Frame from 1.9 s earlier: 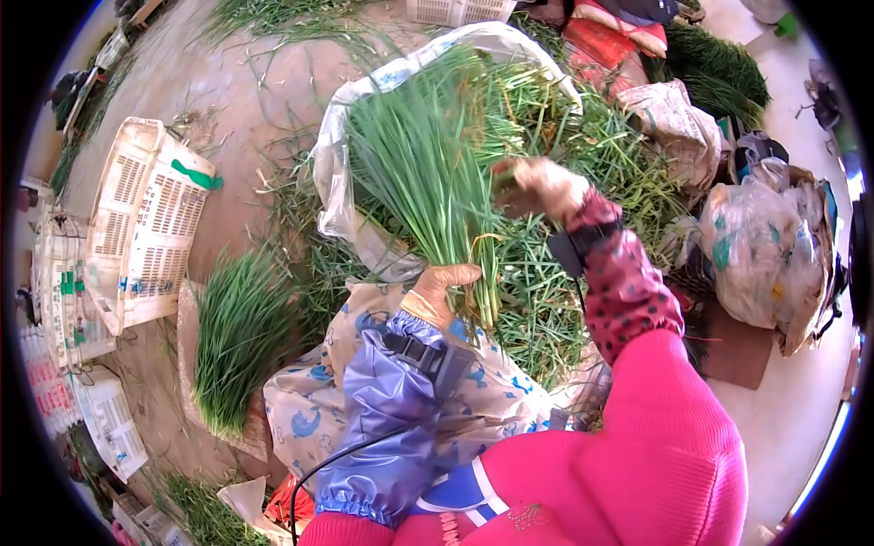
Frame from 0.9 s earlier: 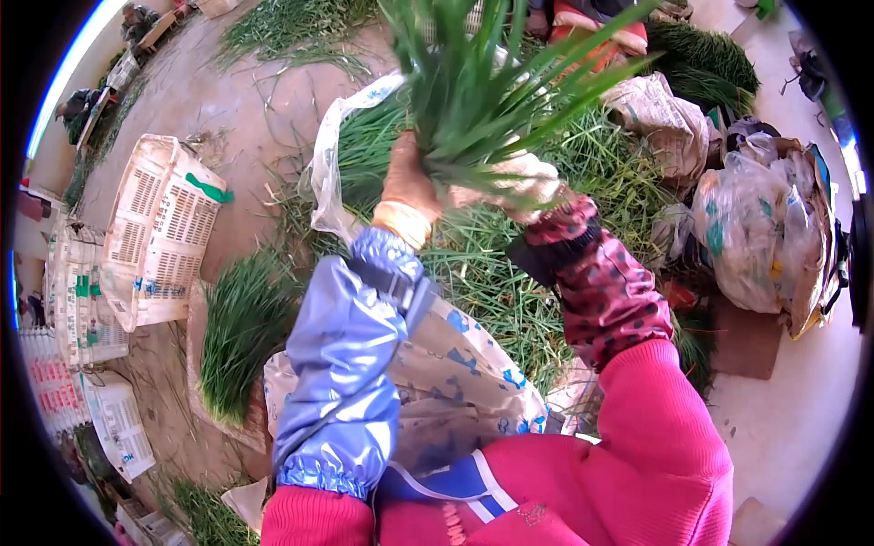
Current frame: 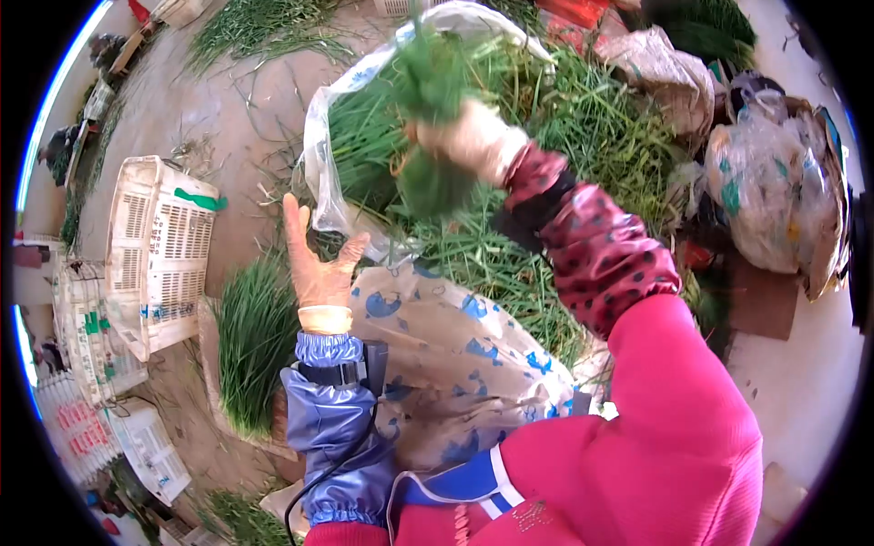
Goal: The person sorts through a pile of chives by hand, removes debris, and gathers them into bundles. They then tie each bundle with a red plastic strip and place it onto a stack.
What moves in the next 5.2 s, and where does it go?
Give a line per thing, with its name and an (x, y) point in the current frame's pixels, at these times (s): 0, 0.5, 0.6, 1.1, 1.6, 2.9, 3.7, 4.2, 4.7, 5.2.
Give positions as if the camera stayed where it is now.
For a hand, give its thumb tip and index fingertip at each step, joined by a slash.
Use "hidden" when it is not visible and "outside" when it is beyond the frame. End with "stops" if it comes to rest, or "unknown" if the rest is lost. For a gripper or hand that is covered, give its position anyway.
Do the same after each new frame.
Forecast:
bunch of green chives: (434, 136) (448, 168) (440, 254) (458, 301) (473, 336) (430, 340) (417, 341) (419, 356) (410, 395) (426, 385)
left hand: (372, 238)/(291, 198) (412, 295)/(487, 267) (421, 289)/(485, 276) (470, 325)/(488, 299) (459, 413)/(470, 357) (374, 379)/(420, 344) (389, 398)/(397, 356) (388, 414)/(403, 375) (389, 464)/(381, 422) (434, 415)/(409, 389)
right hand: (414, 131)/(408, 125) (443, 178)/(442, 149) (440, 293)/(435, 256) (546, 315)/(511, 292) (593, 188)/(535, 163) (582, 261)/(575, 260) (543, 278)/(532, 259) (482, 310)/(492, 229) (446, 348)/(445, 282) (486, 315)/(483, 276)

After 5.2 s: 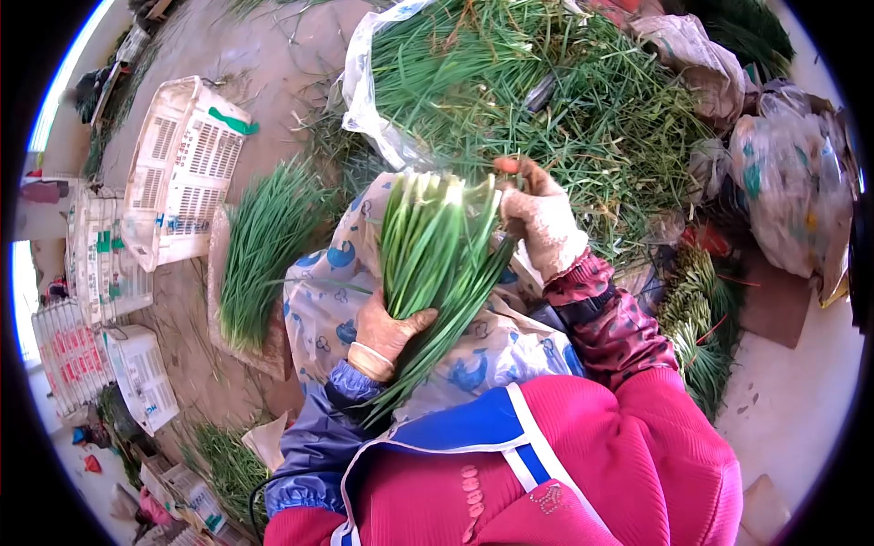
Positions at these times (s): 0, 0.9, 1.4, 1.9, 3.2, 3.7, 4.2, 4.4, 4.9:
bunch of green chives: (430, 270) (447, 278) (448, 281) (461, 278) (436, 278) (421, 291) (412, 284) (433, 277) (459, 275)
left hand: (433, 310)/(412, 283) (448, 316)/(436, 282) (445, 314)/(438, 292) (451, 312)/(439, 284) (423, 295)/(416, 276) (376, 274)/(412, 263) (409, 290)/(399, 281) (418, 293)/(401, 278) (431, 306)/(424, 283)
right hand: (501, 195)/(501, 163) (503, 243)/(481, 188) (617, 131)/(614, 118) (539, 253)/(489, 191) (514, 146)/(508, 129) (496, 258)/(473, 252) (420, 286)/(419, 266) (531, 334)/(518, 331) (540, 189)/(545, 159)

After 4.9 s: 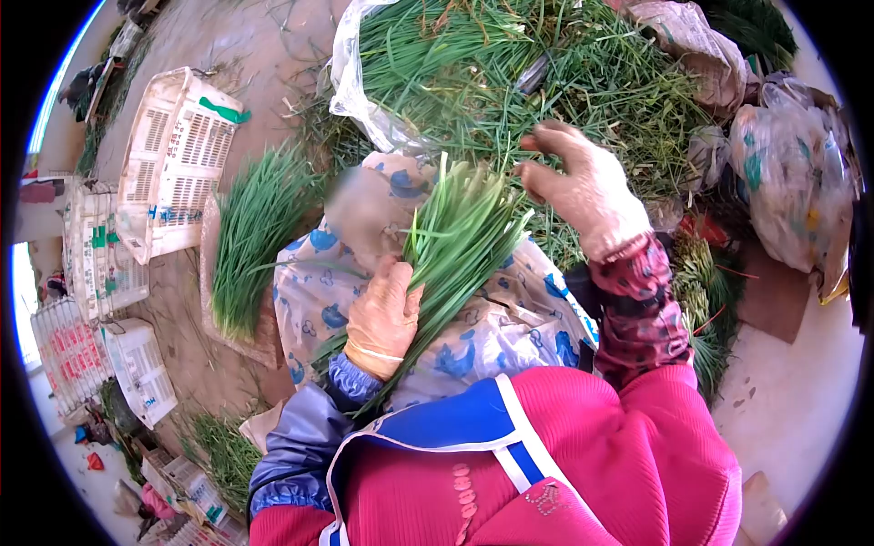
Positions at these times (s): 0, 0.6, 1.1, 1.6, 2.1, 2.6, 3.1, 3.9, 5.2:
bunch of green chives: (445, 259) (447, 262) (456, 258) (457, 261) (462, 263) (464, 265) (471, 261) (468, 265) (457, 272)
left hand: (417, 292)/(409, 268) (418, 302)/(422, 277) (420, 302)/(426, 283) (423, 307)/(430, 291) (437, 306)/(439, 292) (441, 306)/(440, 299) (449, 311)/(449, 298) (450, 309)/(448, 283) (453, 309)/(434, 264)
right hand: (528, 169)/(535, 138) (480, 203)/(450, 156) (511, 156)/(485, 141) (557, 104)/(549, 85) (461, 186)/(471, 169) (463, 189)/(453, 179) (494, 209)/(478, 198) (502, 187)/(498, 177) (487, 205)/(471, 177)

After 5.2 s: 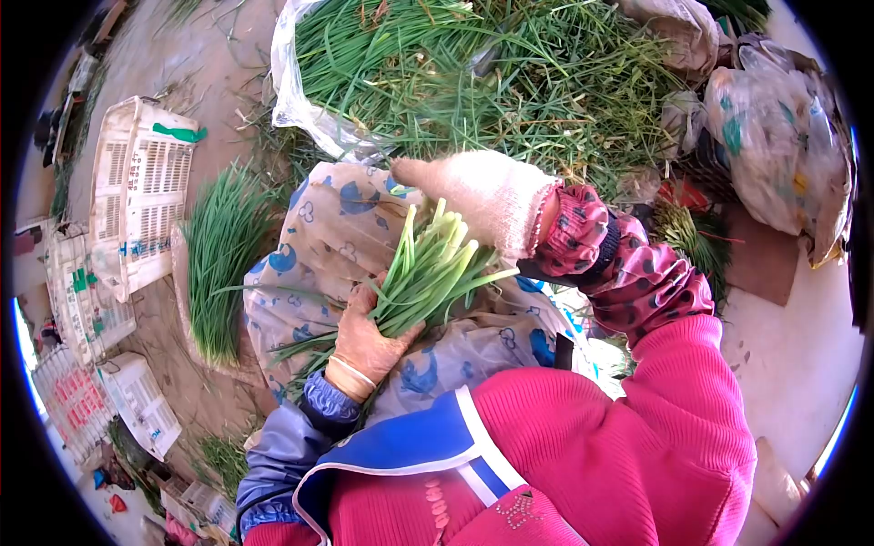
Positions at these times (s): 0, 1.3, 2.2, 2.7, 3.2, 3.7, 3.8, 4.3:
bunch of green chives: (417, 284) (379, 280) (356, 287) (373, 296) (374, 272) (374, 284) (372, 285) (349, 297)
left hand: (417, 323)/(391, 279) (351, 294)/(357, 272) (325, 281)/(355, 263) (388, 311)/(371, 268) (362, 297)/(365, 264) (332, 282)/(354, 261) (329, 280)/(355, 260) (315, 279)/(351, 259)
right hand: (435, 215)/(416, 184) (422, 171)/(399, 150) (391, 322)/(383, 315) (305, 222)/(287, 222) (532, 79)/(530, 61) (481, 64)/(466, 65) (541, 36)/(523, 33) (367, 286)/(371, 259)

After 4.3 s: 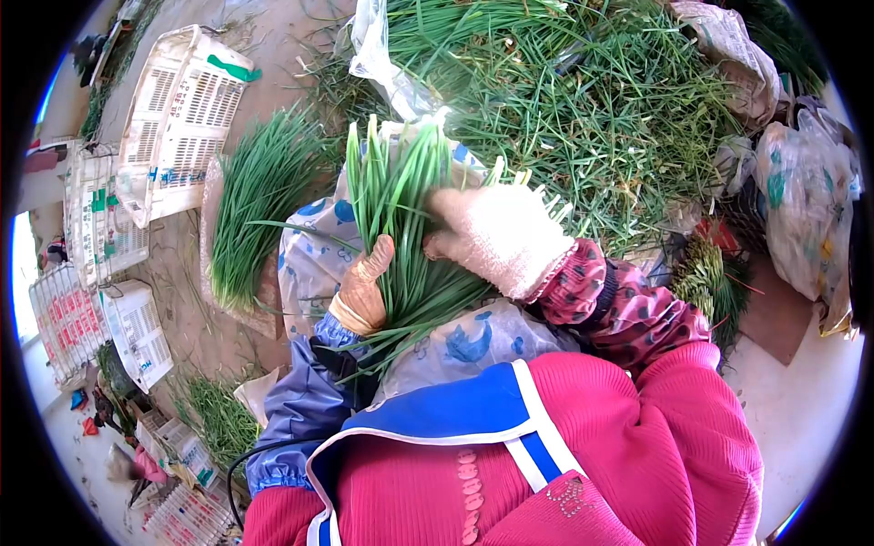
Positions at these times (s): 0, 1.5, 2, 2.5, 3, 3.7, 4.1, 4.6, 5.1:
bunch of green chives: (414, 259) (460, 234) (449, 240) (445, 242) (457, 250) (440, 244) (466, 261) stops
left hand: (381, 234)/(417, 222) (452, 293)/(425, 208) (446, 294)/(433, 235) (450, 297)/(433, 251) (456, 296)/(437, 248) (433, 292)/(436, 251) (449, 316)/(444, 266) (447, 315)/(443, 269) (439, 301)/(438, 256)
right hand: (441, 251)/(448, 225) (473, 165)/(470, 141) (548, 187)/(529, 128) (547, 99)/(536, 84) (508, 193)/(503, 186) (526, 245)/(507, 205) (599, 145)/(599, 123) (571, 213)/(564, 161) (608, 171)/(604, 155)

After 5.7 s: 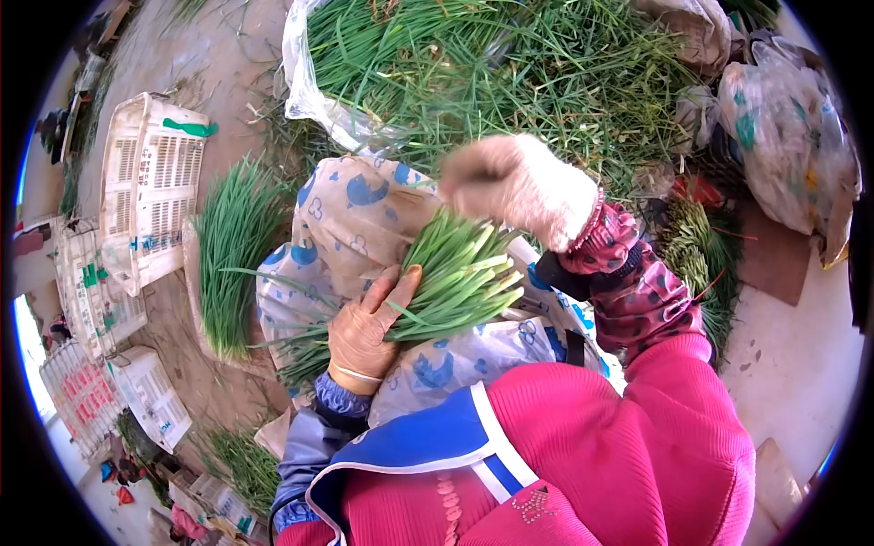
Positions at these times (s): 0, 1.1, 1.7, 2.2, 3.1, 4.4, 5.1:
bunch of green chives: (437, 287) (404, 260) (411, 255) (414, 271) (402, 274) (405, 288) (397, 280)
left hand: (401, 313)/(418, 274) (374, 302)/(375, 242) (386, 315)/(380, 245) (415, 300)/(388, 251) (356, 247)/(371, 254) (370, 244)/(399, 250) (405, 272)/(392, 237)
right hand: (465, 187)/(450, 164) (456, 227)/(450, 186) (426, 158)/(392, 140) (440, 200)/(391, 170) (441, 192)/(419, 175) (437, 269)/(424, 150) (405, 255)/(376, 191)

